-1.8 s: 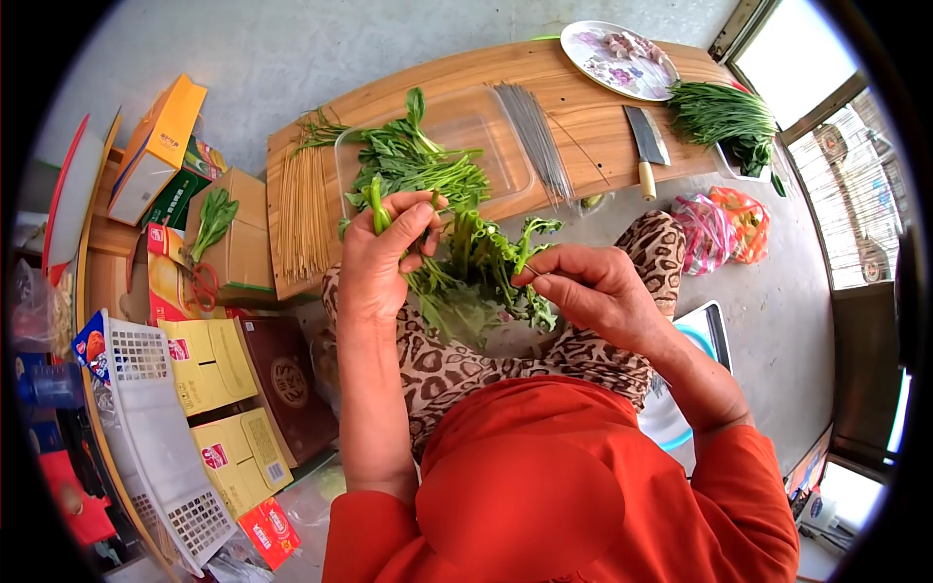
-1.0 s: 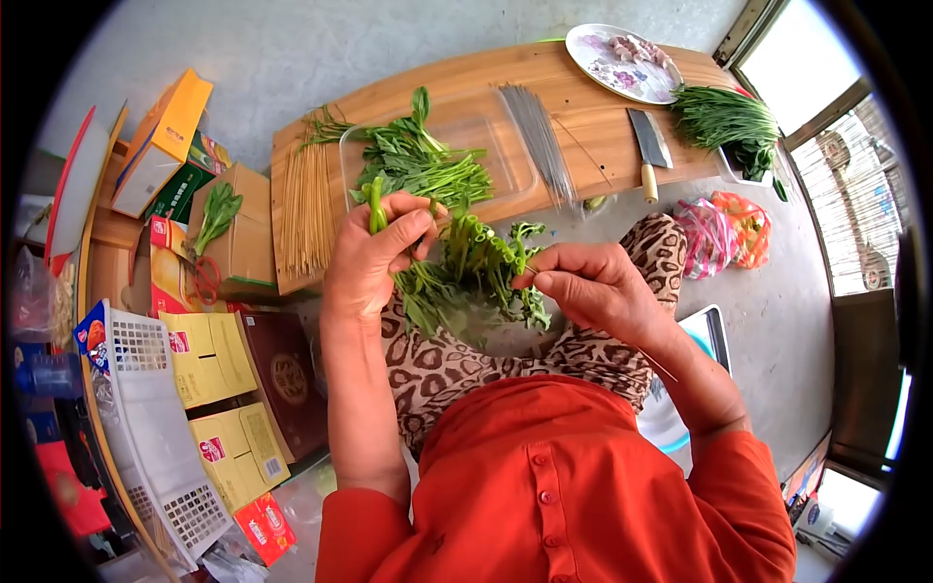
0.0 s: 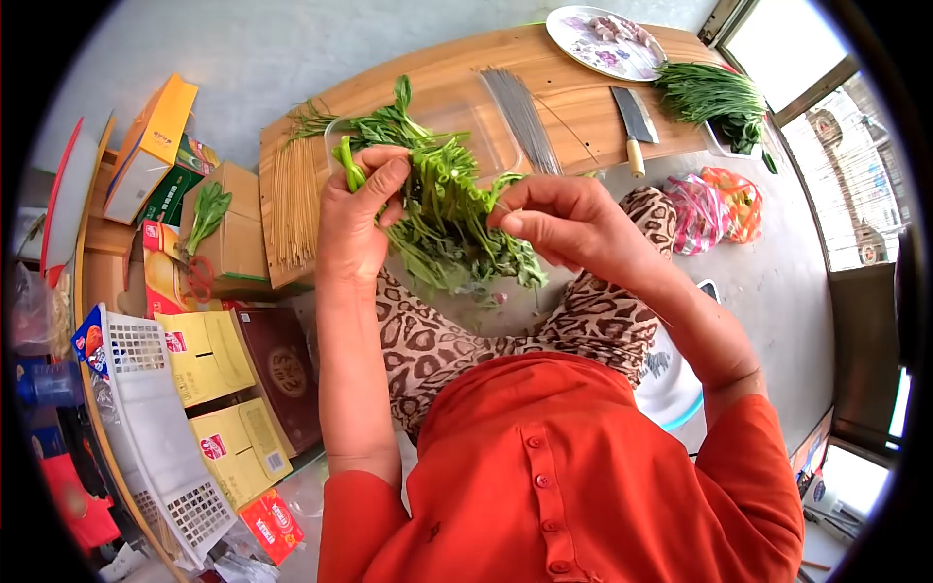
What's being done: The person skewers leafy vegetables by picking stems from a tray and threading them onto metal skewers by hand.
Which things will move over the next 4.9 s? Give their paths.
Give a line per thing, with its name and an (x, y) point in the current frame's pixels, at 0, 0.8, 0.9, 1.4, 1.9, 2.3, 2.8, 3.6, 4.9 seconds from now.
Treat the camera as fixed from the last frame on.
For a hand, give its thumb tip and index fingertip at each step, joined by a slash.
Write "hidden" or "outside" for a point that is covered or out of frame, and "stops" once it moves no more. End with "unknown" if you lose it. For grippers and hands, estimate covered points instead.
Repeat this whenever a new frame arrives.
metal skewer loaded with leafy greens: (452, 204) (448, 213) (447, 212) (441, 213) (446, 231) (449, 236) (452, 214) (466, 233) (477, 120)
few leafy green stems: (353, 172) (353, 179) (353, 178) (347, 182) (367, 188) (375, 189) (343, 184) (391, 184) (469, 192)
left hand: (397, 160)/(402, 156) (397, 167)/(395, 167) (395, 167)/(394, 168) (392, 165)/(390, 170) (409, 174)/(407, 177) (418, 178)/(418, 179) (384, 163)/(388, 163) (447, 187)/(446, 168) (501, 197)/(498, 194)
right hand: (508, 225)/(504, 226) (487, 209)/(510, 189) (484, 208)/(512, 190) (475, 201)/(495, 177) (457, 200)/(475, 175) (447, 196)/(467, 172) (516, 220)/(528, 189) (527, 217)/(515, 231) (503, 163)/(504, 143)

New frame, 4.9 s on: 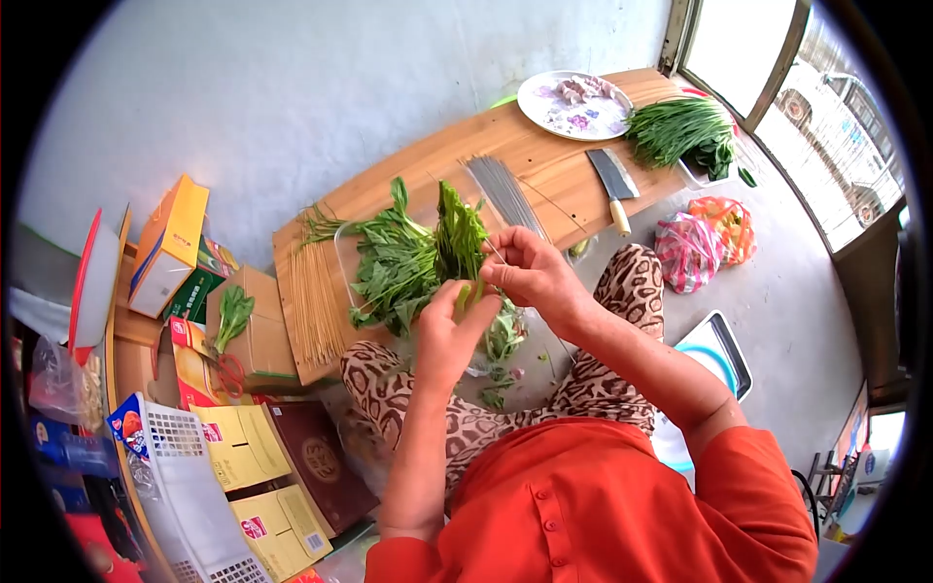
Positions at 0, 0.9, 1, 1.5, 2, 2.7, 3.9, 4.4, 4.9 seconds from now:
metal skewer loaded with leafy greens: (461, 236) (462, 297) (460, 308) (457, 309) (457, 312) (460, 317) (472, 307) (456, 322) (452, 324)
few leafy green stems: (465, 297) (402, 306) (402, 307) (396, 309) (396, 311) (398, 314) (393, 330) (386, 318) (390, 312)
left hand: (492, 299)/(490, 295) (392, 278)/(400, 264) (390, 277)/(401, 262) (380, 275)/(396, 265) (383, 277)/(396, 266) (386, 277)/(395, 266) (366, 277)/(381, 259) (366, 275)/(379, 265) (374, 278)/(384, 266)
right hand: (488, 272)/(487, 251) (517, 309)/(508, 310) (517, 322)/(509, 323) (516, 326)/(507, 325) (515, 327)/(507, 328) (516, 326)/(510, 327) (523, 306)/(514, 310) (512, 327)/(503, 330) (505, 329)/(499, 330)

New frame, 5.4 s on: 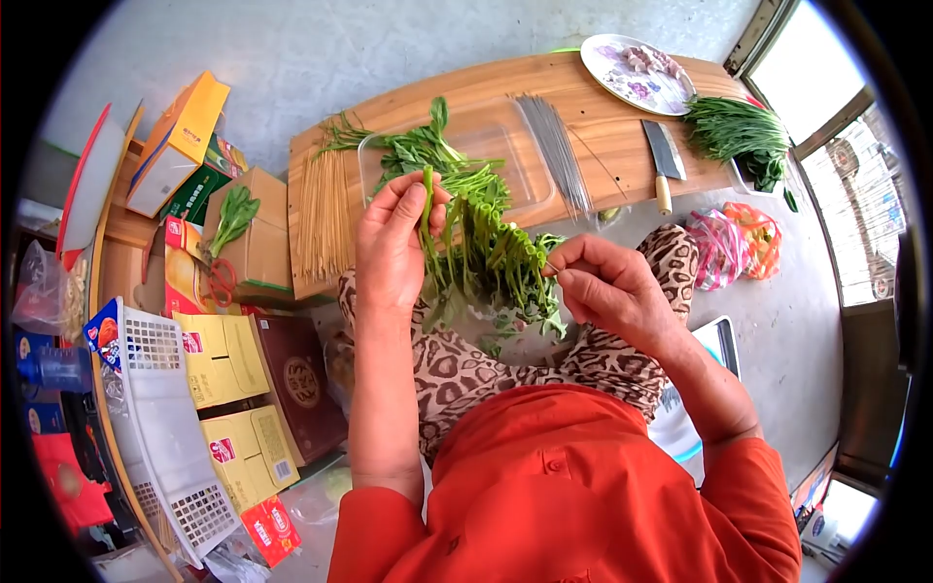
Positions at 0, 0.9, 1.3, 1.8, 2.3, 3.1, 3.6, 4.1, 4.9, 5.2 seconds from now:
metal skewer loaded with leafy greens: (497, 255) (505, 264) (498, 257) (529, 262) (583, 317) (682, 21) (638, 64) stops
left hand: (418, 187)/(432, 176) (430, 194)/(439, 183) (453, 209)/(460, 188) (490, 206)/(492, 174) (510, 234)/(511, 187) (370, 212)/(373, 210) (421, 214)/(420, 210) (433, 214)/(432, 209) (434, 224)/(433, 222) (452, 221)/(452, 216)
right hand: (566, 276)/(554, 277) (572, 280)/(560, 282) (576, 267)/(560, 271) (627, 261)/(607, 265) (641, 293)/(624, 302) (705, 15)/(694, 11) (612, 89)/(607, 85) (609, 94)/(607, 96) (595, 167)/(598, 166) (578, 150)/(574, 156)

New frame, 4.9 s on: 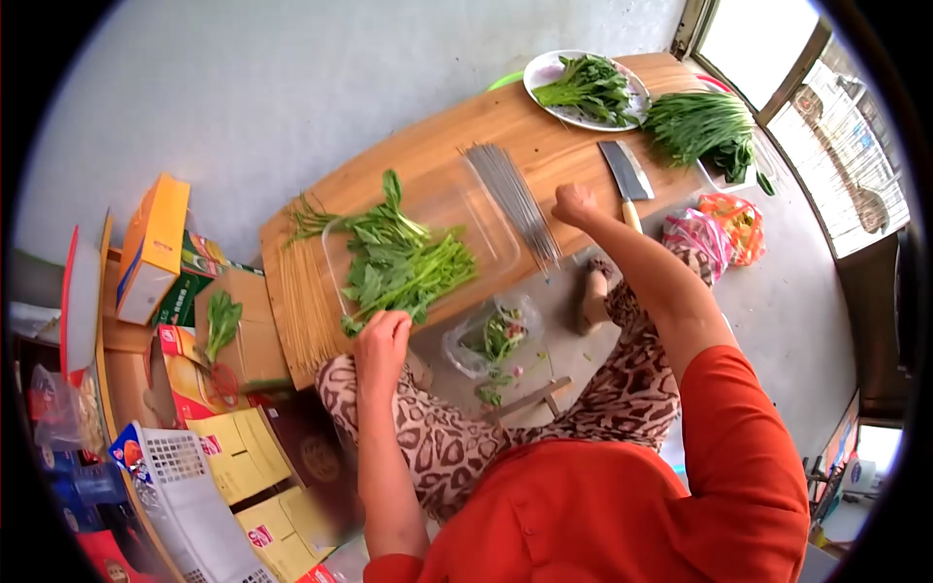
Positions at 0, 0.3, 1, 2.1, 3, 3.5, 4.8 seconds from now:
thin metal skewer: hidden hidden (521, 236) (512, 214) (512, 216) (510, 234) (506, 268)
handful of leafy green stems: hidden hidden hidden hidden hidden (378, 245) (352, 357)
left hand: (405, 323)/(403, 320) (421, 317)/(420, 311) (451, 280)/(456, 280) (436, 225)/(434, 220) (439, 250)/(432, 240) (389, 229)/(384, 225) (287, 282)/(303, 263)
right hand: (558, 210)/(561, 206) (535, 208)/(532, 214) (518, 220)/(516, 228) (509, 215)/(504, 223) (511, 221)/(507, 228) (511, 238)/(507, 246) (507, 266)/(492, 271)

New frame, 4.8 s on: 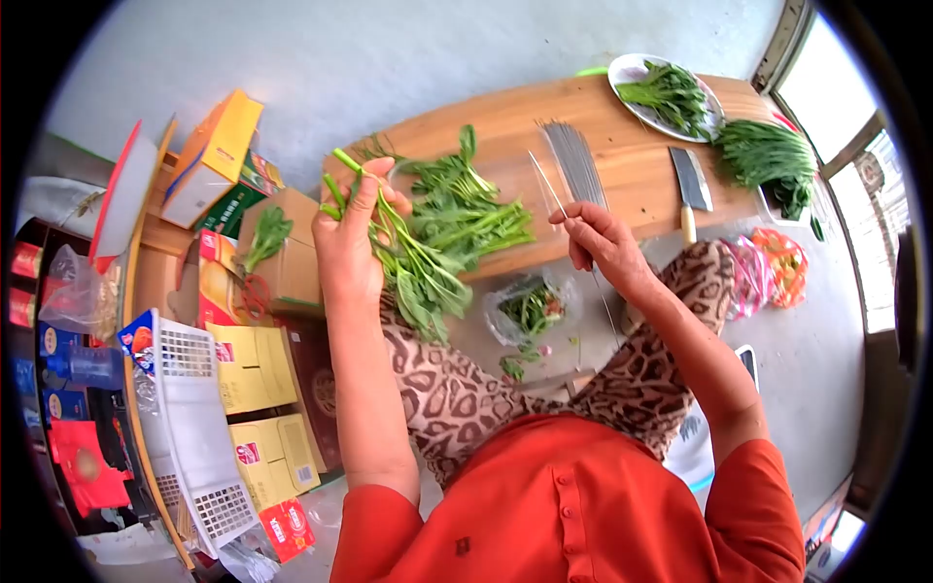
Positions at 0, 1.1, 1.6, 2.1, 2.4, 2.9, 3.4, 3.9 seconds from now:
thin metal skewer: (569, 223) (546, 330) (540, 326) (540, 327) (538, 329) (555, 309) (550, 315) (554, 337)
handful of leafy green stems: (408, 262) (477, 338) (479, 337) (477, 335) (474, 338) (488, 350) (501, 342) (496, 317)
left hand: (367, 173)/(383, 164) (475, 279)/(482, 265) (476, 282)/(480, 270) (478, 289)/(476, 276) (482, 293)/(478, 282) (509, 303)/(499, 279) (528, 309)/(510, 275) (531, 315)/(518, 259)
right hand: (570, 220)/(555, 223) (560, 339)/(539, 322) (551, 343)/(536, 321) (551, 346)/(535, 325) (552, 340)/(531, 324) (551, 301)/(540, 296) (515, 309)/(519, 309) (511, 325)/(505, 325)

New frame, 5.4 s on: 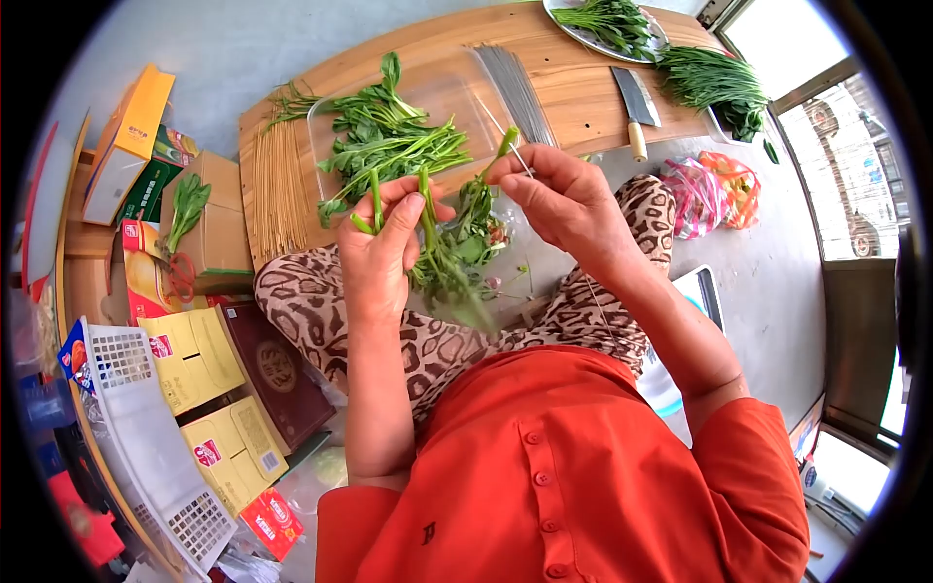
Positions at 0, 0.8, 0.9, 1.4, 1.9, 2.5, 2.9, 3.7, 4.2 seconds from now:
thin metal skewer: (539, 187) (490, 179) (486, 186) (515, 170) (486, 234) (481, 237) (484, 243) (523, 179) (507, 212)
handful of leafy green stems: (433, 251) (403, 230) (404, 231) (406, 270) (414, 258) (412, 264) (400, 265) (398, 228) (433, 233)
left hand: (420, 195)/(423, 178) (443, 210)/(436, 195) (443, 211)/(436, 194) (388, 211)/(394, 201) (395, 196)/(399, 184) (395, 202)/(398, 188) (397, 210)/(396, 199) (439, 222)/(448, 225) (441, 216)/(477, 250)
right hand: (506, 181)/(496, 184) (474, 192)/(481, 179) (477, 192)/(485, 181) (508, 180)/(500, 175) (495, 242)/(478, 240) (494, 247)/(477, 247) (497, 254)/(480, 251) (503, 184)/(489, 186) (464, 211)/(450, 213)

